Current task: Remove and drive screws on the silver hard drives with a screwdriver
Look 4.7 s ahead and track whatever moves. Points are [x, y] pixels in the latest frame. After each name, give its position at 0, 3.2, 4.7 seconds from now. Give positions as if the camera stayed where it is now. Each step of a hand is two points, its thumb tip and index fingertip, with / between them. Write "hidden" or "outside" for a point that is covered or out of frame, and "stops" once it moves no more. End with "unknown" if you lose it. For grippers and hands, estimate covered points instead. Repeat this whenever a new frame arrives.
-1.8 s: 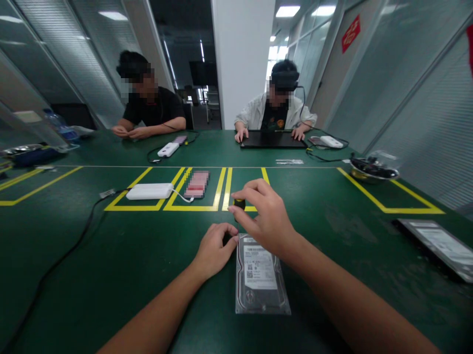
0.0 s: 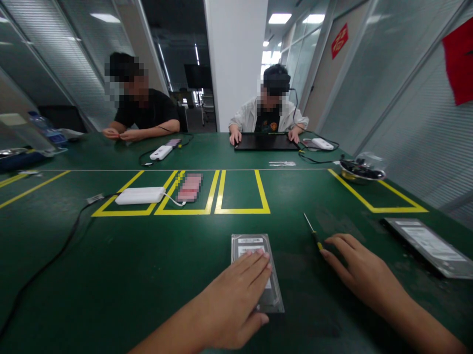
left hand: [264, 325]/[277, 269] [274, 318]/[279, 264] [271, 285]/[280, 286]
right hand: [326, 250]/[326, 246] [381, 242]/[379, 246] [275, 278]/[278, 289]

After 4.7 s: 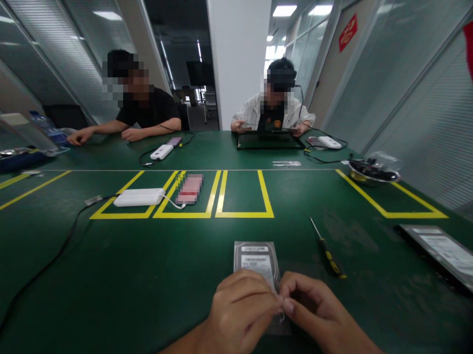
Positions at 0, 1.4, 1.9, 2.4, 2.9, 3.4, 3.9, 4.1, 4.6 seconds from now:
black and yellow screwdriver: [327, 253] [325, 242] [323, 240] [323, 240] [324, 240] [325, 242] [338, 226] [323, 229] [314, 231]
left hand: [276, 308]/[286, 309] [262, 255]/[264, 258] [272, 238]/[272, 241] [268, 238]/[268, 244] [270, 242]/[271, 243] [274, 263]/[272, 251] [275, 265]/[273, 251] [276, 265]/[273, 252] [271, 260]/[272, 254]
right hand: [281, 298]/[283, 309] [313, 258]/[310, 261] [322, 258]/[320, 247] [322, 259]/[320, 247] [322, 259]/[320, 247] [331, 253]/[326, 243] [349, 221]/[351, 206] [329, 229]/[340, 214] [323, 228]/[332, 217]

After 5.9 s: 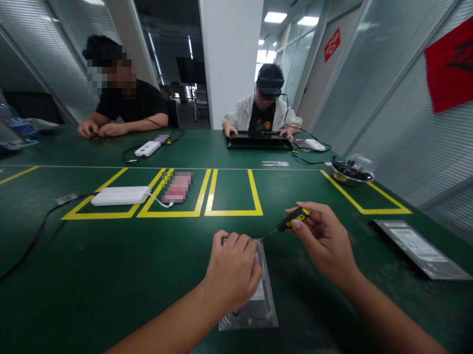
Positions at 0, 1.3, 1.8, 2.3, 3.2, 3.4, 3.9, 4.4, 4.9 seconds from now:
black and yellow screwdriver: [290, 220] [271, 214] stops
right hand: [294, 222]/[296, 205] [272, 206]/[267, 203] [276, 204]/[267, 196] [271, 207]/[265, 202] [273, 206]/[266, 200] [271, 205]/[265, 196] [270, 207]/[266, 201] [274, 205]/[264, 200] [270, 204]/[274, 203]

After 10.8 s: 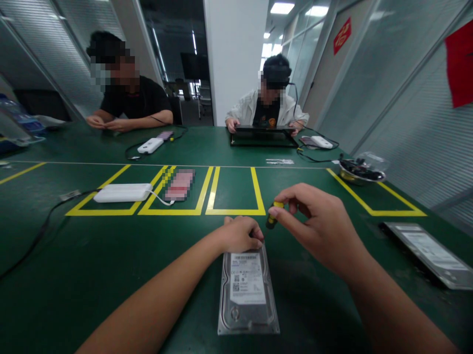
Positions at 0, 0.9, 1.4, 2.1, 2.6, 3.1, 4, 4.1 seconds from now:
right hand: [275, 207]/[277, 206] [276, 208]/[271, 203] [275, 209]/[273, 202] [282, 208]/[268, 198] [275, 208]/[272, 201] [279, 210]/[270, 205] stops

